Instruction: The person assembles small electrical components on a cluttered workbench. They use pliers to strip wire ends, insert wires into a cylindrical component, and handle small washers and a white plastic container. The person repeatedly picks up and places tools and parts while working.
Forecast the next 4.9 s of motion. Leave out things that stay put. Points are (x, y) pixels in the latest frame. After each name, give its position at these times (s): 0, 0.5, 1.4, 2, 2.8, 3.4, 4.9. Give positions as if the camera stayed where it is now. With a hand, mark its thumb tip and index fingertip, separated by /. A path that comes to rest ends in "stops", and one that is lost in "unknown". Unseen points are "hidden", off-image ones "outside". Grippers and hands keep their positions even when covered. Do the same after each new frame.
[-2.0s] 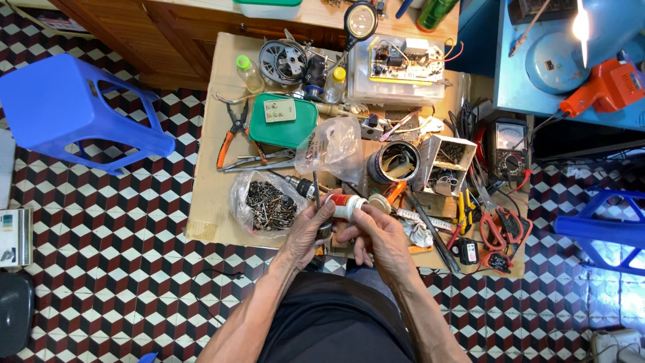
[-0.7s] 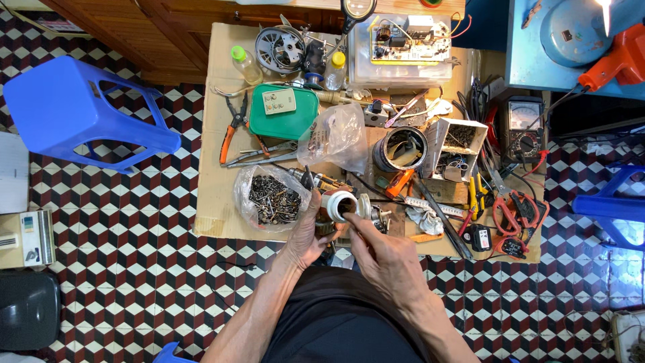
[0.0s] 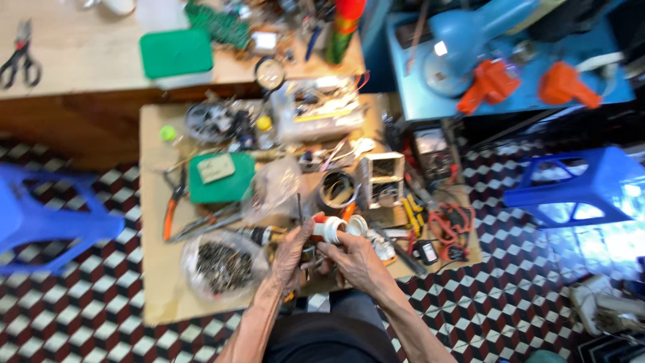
small red and white flip-top bottle: (329, 229) (425, 202) (411, 174) (416, 152) (428, 158) (429, 155) (403, 93)
motor rotor with steel shaft: (305, 249) (348, 198) (351, 189) stops
left hand: (308, 220)/(325, 217) (368, 198)/(357, 189) (372, 182)/(354, 171) (383, 154)/(404, 152) (381, 135)/(401, 138) (368, 140)/(388, 123) (354, 134)/(377, 117)
right hand: (324, 248)/(319, 243) (416, 214)/(411, 210) (408, 191)/(406, 191) (408, 171)/(417, 144) (420, 182)/(423, 147) (414, 175)/(422, 148) (390, 159)/(391, 147)

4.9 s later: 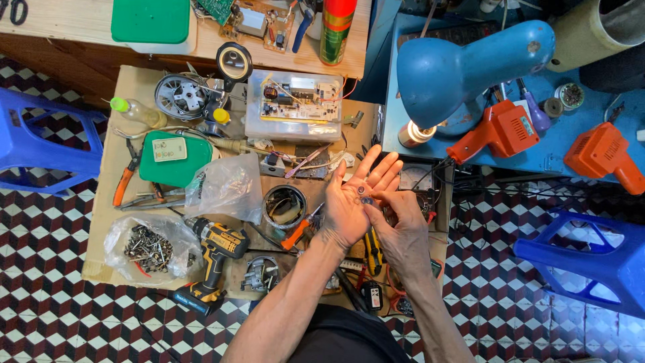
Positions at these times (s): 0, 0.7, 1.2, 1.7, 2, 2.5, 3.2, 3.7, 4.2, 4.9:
bunch of small washers: (363, 196) (365, 196) (367, 199) (367, 204) (368, 205) (366, 208) (368, 211) stops
left hand: (342, 160)/(379, 145) (346, 163)/(384, 147) (346, 164)/(383, 149) (344, 166)/(386, 155) (345, 167)/(386, 155) (347, 172)/(385, 164) (348, 170)/(394, 168) (350, 170)/(396, 167) (352, 170)/(395, 167) (372, 178)/(398, 179)
right hand: (367, 208)/(374, 194) (368, 210)/(375, 200) (375, 206)/(374, 202) (376, 209)/(374, 204) (380, 209)/(376, 206) (391, 203)/(383, 206) (377, 208)/(376, 199) (372, 212)/(373, 201) (381, 209)/(379, 204) (395, 194)/(390, 194)

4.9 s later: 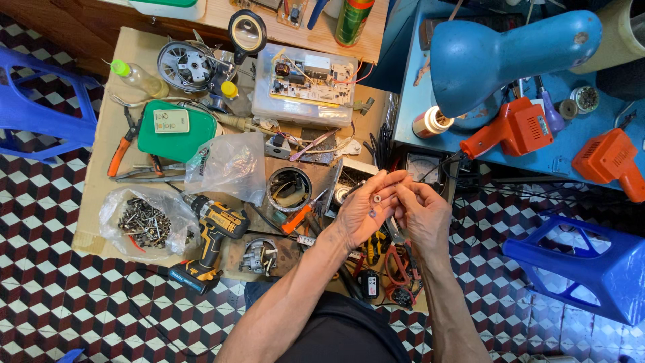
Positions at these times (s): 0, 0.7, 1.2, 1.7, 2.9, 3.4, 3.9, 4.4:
bunch of small washers: (374, 207) (373, 204) (375, 205) (368, 206) hidden hidden (369, 207) (370, 189)
left hand: (381, 169)/(406, 172) (381, 169)/(397, 165) (383, 170)/(399, 165) (380, 175)/(391, 171) (381, 186)/(386, 186) (388, 188)/(391, 188) (381, 177)/(388, 182) (373, 156)/(383, 160)
right hand: (403, 187)/(397, 186) (378, 201)/(380, 188) (388, 196)/(381, 196) (410, 183)/(402, 184) (410, 186)/(408, 175) (408, 188)/(409, 174) (421, 188)/(422, 180) (454, 155)/(462, 141)

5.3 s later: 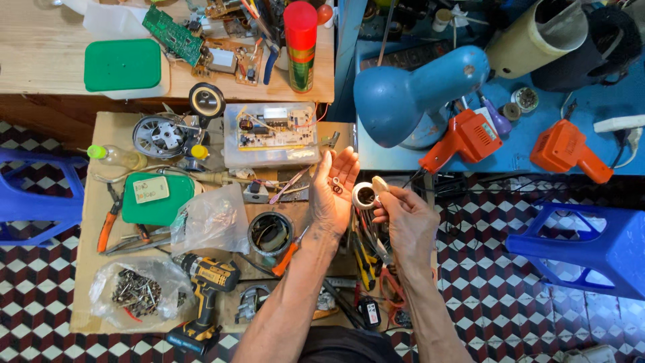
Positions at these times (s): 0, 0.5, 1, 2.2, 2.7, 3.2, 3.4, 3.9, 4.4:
small red and white flip-top bottle: (365, 196) (319, 246) (252, 255) (194, 254) (200, 254) (383, 185) (393, 158) (386, 150) (386, 150)
bunch of small washers: (337, 186) (258, 248) (236, 244) hidden hidden hidden hidden hidden hidden
left hand: (324, 153)/(334, 152) (240, 221)/(247, 217) (216, 220)/(229, 215) (118, 242)/(136, 238) (125, 234)/(144, 231) (290, 222)/(298, 222) (324, 228)/(329, 220) (294, 235)/(297, 229) (323, 241)/(320, 232)
right hand: (384, 193)/(382, 186) (346, 251)/(345, 241) (267, 258)/(267, 252) (202, 267)/(203, 261) (230, 266)/(230, 261) (413, 201)/(413, 198) (431, 167)/(430, 164) (416, 181)/(417, 177) (351, 213)/(348, 203)

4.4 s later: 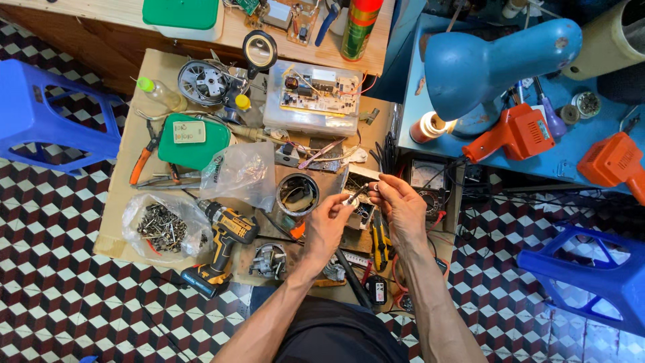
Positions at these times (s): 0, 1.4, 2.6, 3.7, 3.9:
left hand: (349, 207)/(346, 199) (369, 195)/(368, 192) (360, 203)/(362, 198) (358, 208)/(358, 201) (356, 216)/(356, 208)
right hand: (383, 184)/(380, 176) (378, 188)/(374, 188) (367, 200)/(372, 194) (368, 210)/(377, 192) (385, 215)/(385, 203)

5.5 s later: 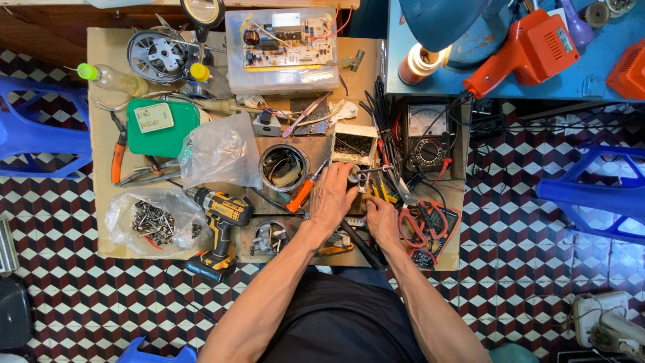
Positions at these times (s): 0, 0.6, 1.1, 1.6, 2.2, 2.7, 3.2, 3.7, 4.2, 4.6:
motor rotor with steel shaft: (353, 174) (348, 175) (363, 181) (367, 190) (369, 194) (365, 202) (360, 199) stops
left hand: (355, 190)/(351, 164) (350, 181)/(350, 162) (368, 193)/(357, 170) (309, 144)/(321, 135) (305, 147)/(320, 143) (303, 148)/(323, 144) (299, 147)/(320, 146) (300, 152)/(319, 149) (299, 152)/(319, 149) (306, 157)/(328, 153)
right hand: (369, 200)/(365, 199) (388, 201)/(381, 202) (359, 198)/(366, 168) (354, 205)/(372, 173) (359, 212)/(373, 176) (386, 193)/(356, 206) (350, 213)/(369, 175) (370, 195)/(349, 202) (343, 215)/(359, 178) (369, 191)/(347, 203)

